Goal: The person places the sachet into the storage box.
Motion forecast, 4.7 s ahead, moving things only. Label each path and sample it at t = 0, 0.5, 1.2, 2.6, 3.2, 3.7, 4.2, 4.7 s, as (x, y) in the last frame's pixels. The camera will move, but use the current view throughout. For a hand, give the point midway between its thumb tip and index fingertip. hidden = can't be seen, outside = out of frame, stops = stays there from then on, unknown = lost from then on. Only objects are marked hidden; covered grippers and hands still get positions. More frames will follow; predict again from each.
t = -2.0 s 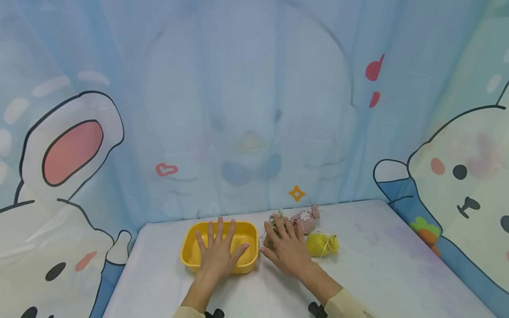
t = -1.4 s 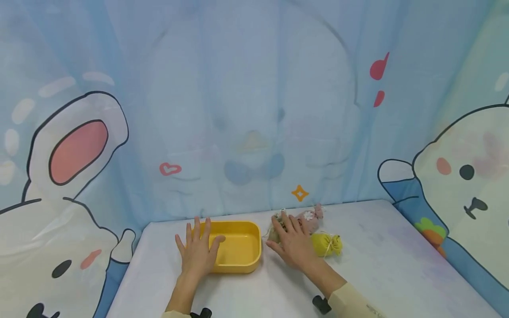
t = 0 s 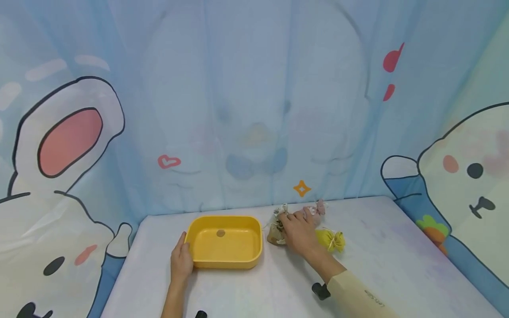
olive-beige fabric sachet: (276, 231) (274, 229) (260, 218) (218, 233) (212, 233) (203, 235) stops
right hand: (295, 221) (293, 218) (279, 208) (237, 223) (231, 222) (220, 222) (221, 213) (222, 213)

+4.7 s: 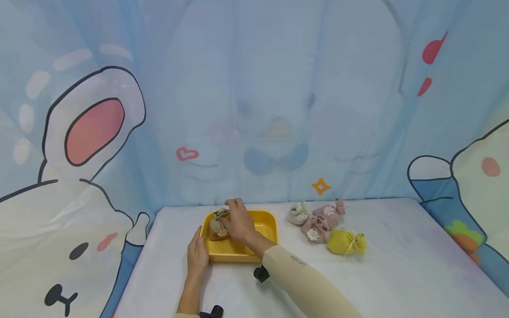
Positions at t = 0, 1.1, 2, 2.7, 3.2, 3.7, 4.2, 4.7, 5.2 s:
pale grey-white fabric sachet: (297, 215) (297, 215) (297, 215) (297, 215) (297, 215) (295, 216) (295, 218) (295, 216) (288, 205)
right hand: (238, 208) (256, 205) (282, 200) (299, 201) (308, 204) (308, 211) (312, 208) (311, 206) (304, 195)

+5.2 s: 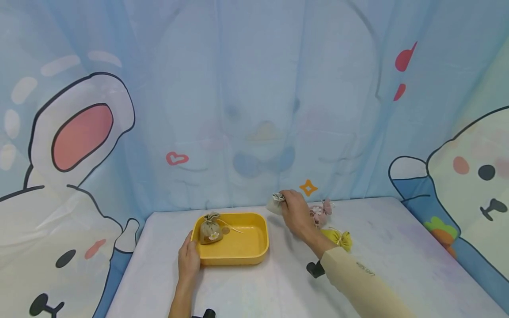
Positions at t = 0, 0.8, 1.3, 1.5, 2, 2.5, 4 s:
pale grey-white fabric sachet: (276, 204) (259, 205) (244, 216) (238, 220) (231, 227) stops
right hand: (293, 196) (278, 196) (263, 206) (258, 210) (249, 216) (247, 217) (253, 213)

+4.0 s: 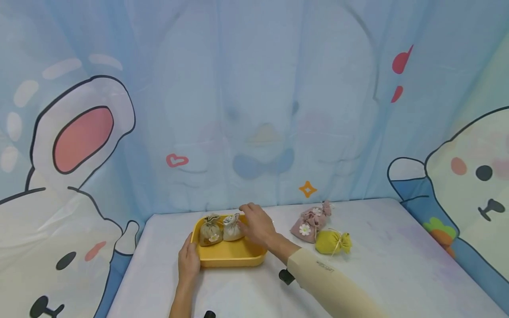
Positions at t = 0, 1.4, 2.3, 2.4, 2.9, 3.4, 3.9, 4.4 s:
pink sachet with white flower: (305, 229) (305, 229) (305, 229) (305, 229) (301, 229) (300, 226) (291, 213) (273, 215)
right hand: (253, 215) (288, 207) (312, 209) (313, 210) (316, 212) (315, 209) (306, 200) (288, 201)

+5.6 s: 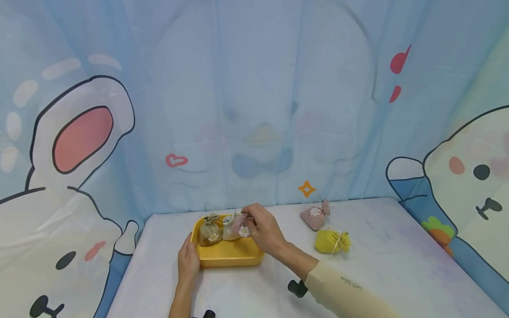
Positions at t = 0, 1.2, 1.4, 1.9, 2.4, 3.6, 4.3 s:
pink sachet with white flower: (242, 227) (223, 238) (221, 238) (218, 242) (216, 244) (205, 247) (207, 245)
right hand: (258, 215) (241, 226) (239, 227) (235, 228) (234, 230) (221, 236) (225, 233)

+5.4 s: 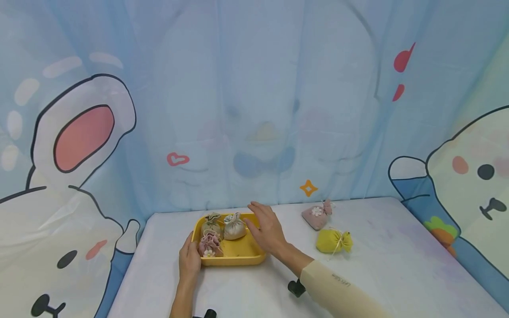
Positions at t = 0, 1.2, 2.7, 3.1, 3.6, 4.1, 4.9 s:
pink sachet with white flower: (316, 215) (316, 215) (316, 215) (311, 215) (310, 214) (302, 211) (284, 206)
right hand: (261, 211) (309, 200) (336, 201) (335, 201) (332, 200) (323, 198) (302, 193)

